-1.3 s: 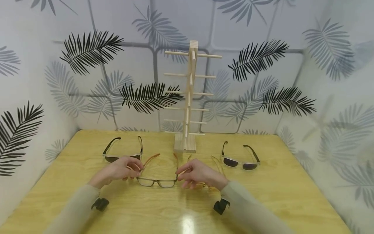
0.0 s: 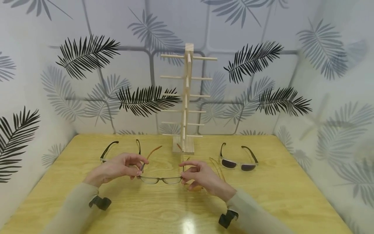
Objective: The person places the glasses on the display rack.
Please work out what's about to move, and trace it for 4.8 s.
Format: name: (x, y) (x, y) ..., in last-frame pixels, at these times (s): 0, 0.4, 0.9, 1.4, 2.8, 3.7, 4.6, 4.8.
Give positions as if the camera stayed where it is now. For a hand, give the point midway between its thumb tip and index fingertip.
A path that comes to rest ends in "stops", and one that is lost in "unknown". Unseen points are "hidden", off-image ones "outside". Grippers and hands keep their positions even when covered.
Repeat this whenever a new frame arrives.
dark-framed clear eyeglasses: (161, 179) (168, 173) (177, 159) (182, 151) stops
left hand: (150, 164) (156, 158) (164, 148) (168, 141) (169, 141) (169, 141) (173, 152) (178, 156)
right hand: (182, 166) (188, 161) (195, 149) (198, 142) (198, 141) (200, 140) (205, 157) (207, 160)

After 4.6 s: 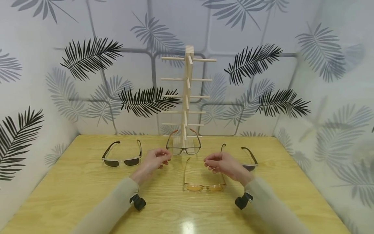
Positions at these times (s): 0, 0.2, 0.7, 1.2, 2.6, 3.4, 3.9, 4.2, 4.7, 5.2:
orange-tinted glasses: (205, 187) (205, 187) (205, 187) (204, 187) (206, 189) (207, 185) (206, 180) (205, 176) (205, 170) (196, 159)
left hand: (174, 152) (178, 156) (185, 166) (186, 173) (187, 177) (185, 172) (184, 167) (183, 164) (183, 157) (175, 148)
right hand: (205, 158) (208, 160) (219, 169) (220, 174) (224, 175) (225, 172) (224, 167) (225, 163) (225, 156) (217, 148)

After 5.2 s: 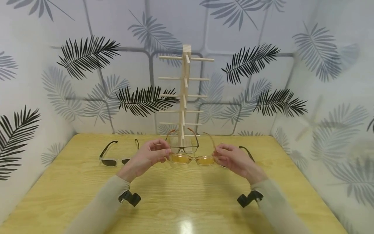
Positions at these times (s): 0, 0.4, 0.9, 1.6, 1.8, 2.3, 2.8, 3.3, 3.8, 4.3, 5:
orange-tinted glasses: (193, 158) (186, 149) (183, 141) (182, 138) stops
left hand: (172, 147) (167, 140) (165, 134) (165, 130) (164, 129) (165, 129) (166, 129) (165, 130) (164, 130) (160, 138) (141, 140)
right hand: (215, 147) (207, 140) (204, 133) (203, 129) (201, 128) (200, 127) (201, 129) (200, 129) (202, 129) (204, 134) (182, 158)

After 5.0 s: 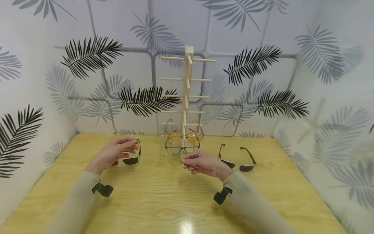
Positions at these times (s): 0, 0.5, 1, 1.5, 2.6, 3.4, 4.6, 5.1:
light-framed dark sunglasses: (121, 160) (121, 160) (121, 160) (121, 160) (126, 166) (132, 157) (162, 145) (175, 135)
left hand: (143, 140) (126, 140) (113, 146) (111, 150) (117, 154) (120, 146) (146, 133) (157, 124)
right hand: (184, 158) (166, 161) (157, 159) (149, 155) (149, 156) (158, 144) (187, 131) (198, 122)

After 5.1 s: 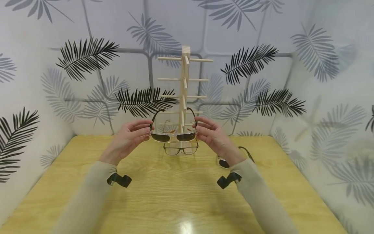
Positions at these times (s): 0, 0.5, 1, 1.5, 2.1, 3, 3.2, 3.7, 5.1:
light-framed dark sunglasses: (173, 135) (181, 130) (183, 128) (183, 127) stops
left hand: (155, 125) (162, 120) (164, 118) (164, 118) (165, 116) (165, 116) (164, 116) (162, 119) (201, 149)
right hand: (196, 122) (201, 118) (204, 117) (204, 117) (203, 115) (203, 118) (204, 118) (207, 124) (226, 150)

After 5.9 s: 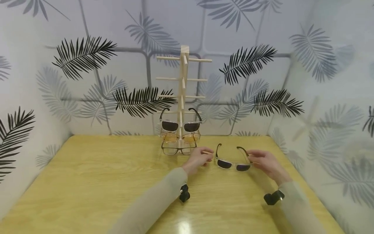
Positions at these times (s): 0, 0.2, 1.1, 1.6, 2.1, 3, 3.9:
light-framed dark sunglasses: (234, 164) (234, 165) (234, 166) (233, 164) (233, 161) (232, 153) (219, 140)
left hand: (213, 151) (214, 151) (216, 154) (215, 151) (213, 148) (208, 138) (195, 126)
right hand: (244, 151) (245, 153) (245, 156) (245, 153) (248, 149) (248, 141) (240, 128)

